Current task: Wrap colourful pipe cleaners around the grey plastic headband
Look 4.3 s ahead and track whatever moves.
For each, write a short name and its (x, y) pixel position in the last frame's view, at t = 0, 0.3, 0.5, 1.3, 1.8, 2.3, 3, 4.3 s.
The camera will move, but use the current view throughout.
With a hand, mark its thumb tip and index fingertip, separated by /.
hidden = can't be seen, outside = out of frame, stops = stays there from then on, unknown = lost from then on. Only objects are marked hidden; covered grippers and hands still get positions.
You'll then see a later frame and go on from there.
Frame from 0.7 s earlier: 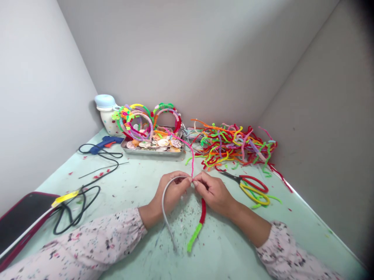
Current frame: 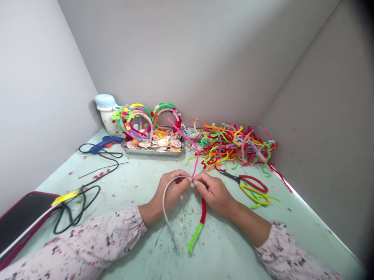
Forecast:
pink pipe cleaner: (195, 146) (198, 146) (199, 146) (194, 147) (197, 147) (194, 148) (194, 148) (172, 159)

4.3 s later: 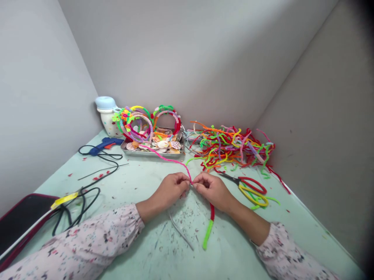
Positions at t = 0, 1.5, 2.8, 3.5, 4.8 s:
pink pipe cleaner: (171, 160) (162, 174) (154, 198) (156, 208) (162, 218)

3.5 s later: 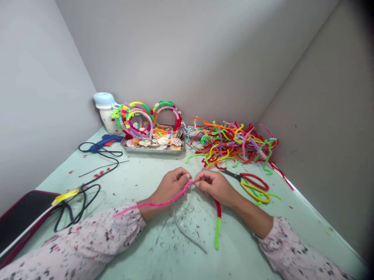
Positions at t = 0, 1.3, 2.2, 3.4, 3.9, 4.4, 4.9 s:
pink pipe cleaner: (158, 205) (163, 214) (175, 235) (176, 233) (175, 235) (176, 227) (177, 227)
left hand: (191, 175)/(191, 181) (194, 180)/(190, 189) (194, 183)/(191, 189) (191, 185)/(191, 188) stops

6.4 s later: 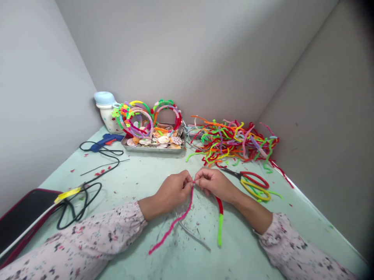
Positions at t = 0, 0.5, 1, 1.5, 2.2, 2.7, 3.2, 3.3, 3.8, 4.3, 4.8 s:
grey headband partly wrapped in red and green: (194, 182) (194, 182) (195, 182) (194, 180) (194, 172) (197, 167) (212, 157) (213, 156) (195, 168) stops
pink pipe cleaner: (176, 221) (176, 222) (177, 221) (176, 218) (176, 175) (195, 160) (185, 169) (184, 161) (164, 175) (163, 172) (162, 167)
left hand: (191, 184)/(192, 186) (191, 185)/(192, 186) (192, 185)/(192, 186) (194, 182)/(193, 186) (199, 180)/(195, 176) (201, 183)/(200, 176) (194, 171)/(192, 173) (190, 167)/(188, 160) (201, 176)/(200, 175) (195, 173)/(195, 176) (195, 174)/(195, 179)
right hand: (199, 182)/(197, 183) (199, 183)/(197, 183) (199, 183)/(197, 183) (199, 181)/(198, 181) (199, 173)/(200, 175) (203, 167)/(200, 167) (215, 160)/(213, 159) (215, 159)/(214, 159) (201, 171)/(197, 169) (198, 175)/(197, 172) (199, 174)/(197, 173)

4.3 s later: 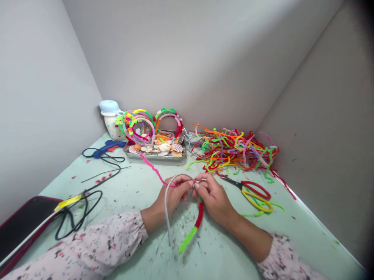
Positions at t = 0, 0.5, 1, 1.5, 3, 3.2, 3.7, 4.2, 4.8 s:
grey headband partly wrapped in red and green: (192, 180) (193, 179) (194, 183) (193, 184) (196, 192) (197, 195) (197, 196) (203, 208) (205, 177)
pink pipe cleaner: (163, 181) (162, 176) (162, 174) (162, 173) (160, 178) (159, 180) (160, 183) (164, 187) (197, 156)
left hand: (194, 182)/(194, 186) (195, 184)/(195, 189) (194, 185)/(194, 189) (193, 187)/(194, 192) (194, 197)/(192, 201) (195, 200)/(194, 204) (195, 202)/(197, 202) (199, 215)/(201, 217) (197, 185)/(193, 190)
right hand: (197, 185)/(196, 182) (198, 184)/(197, 182) (199, 184)/(197, 184) (198, 185)/(196, 185) (201, 196)/(202, 197) (202, 200)/(202, 200) (203, 200)/(197, 202) (210, 211)/(204, 216) (204, 177)/(205, 180)

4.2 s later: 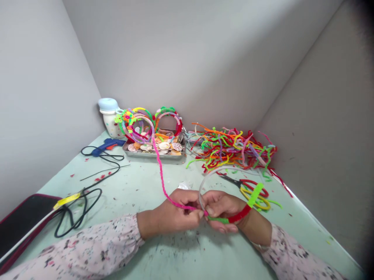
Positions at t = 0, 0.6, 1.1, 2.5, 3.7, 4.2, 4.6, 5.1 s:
grey headband partly wrapped in red and green: (203, 208) (205, 177) (194, 185) (194, 188) (193, 189) stops
pink pipe cleaner: (164, 187) (197, 155) (178, 156) (165, 173) (163, 198) (164, 219) (171, 231) (167, 230)
left hand: (199, 215)/(201, 218) (197, 185)/(192, 190) (196, 187)/(195, 191) (192, 189)/(192, 191) (189, 189)/(193, 188) (188, 191)/(192, 192) (189, 192)/(193, 193) (194, 186)/(192, 191)
right hand: (210, 212)/(203, 216) (204, 177)/(205, 180) (197, 186)/(197, 188) (198, 188)/(199, 191) (197, 188)/(198, 190) (196, 189)/(197, 190) (197, 190)/(197, 192) (197, 193)/(197, 194)

